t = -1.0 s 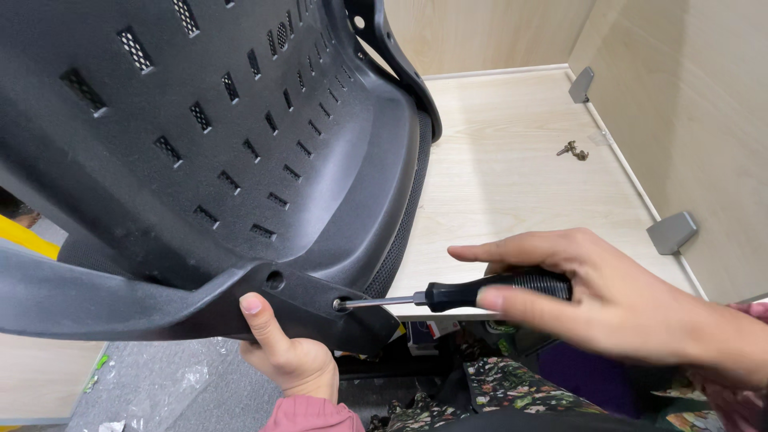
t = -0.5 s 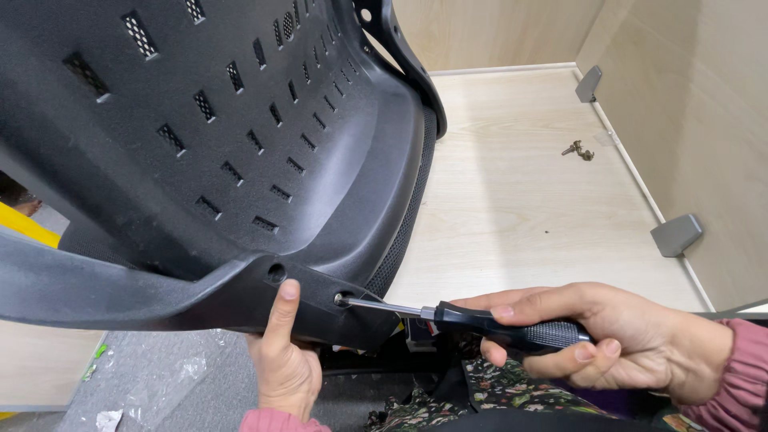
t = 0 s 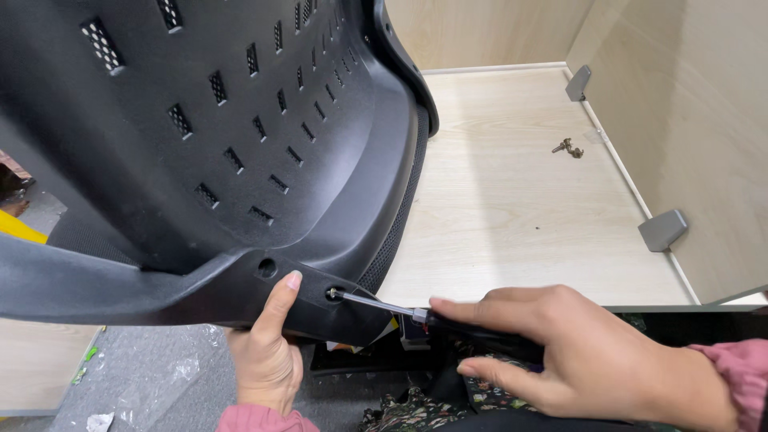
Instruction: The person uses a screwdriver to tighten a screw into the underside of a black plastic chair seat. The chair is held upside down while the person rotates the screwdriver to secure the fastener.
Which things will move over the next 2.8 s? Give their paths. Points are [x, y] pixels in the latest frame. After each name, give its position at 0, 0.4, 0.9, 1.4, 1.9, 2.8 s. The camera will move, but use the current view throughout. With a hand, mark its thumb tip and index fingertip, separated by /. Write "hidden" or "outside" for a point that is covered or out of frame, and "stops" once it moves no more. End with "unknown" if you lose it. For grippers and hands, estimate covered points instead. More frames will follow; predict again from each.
black-handled screwdriver: [446, 325] [451, 332] [418, 283] [348, 332] [330, 320] [310, 300]
left hand: [296, 282]/[273, 261] [297, 283]/[273, 262] [301, 287]/[277, 263] [302, 285]/[285, 269] [303, 286]/[282, 267] [309, 287]/[297, 278]
right hand: [474, 345]/[432, 285] [472, 321]/[436, 318] [442, 309]/[439, 292] [388, 338]/[360, 287] [373, 338]/[336, 287] [347, 317]/[336, 288]

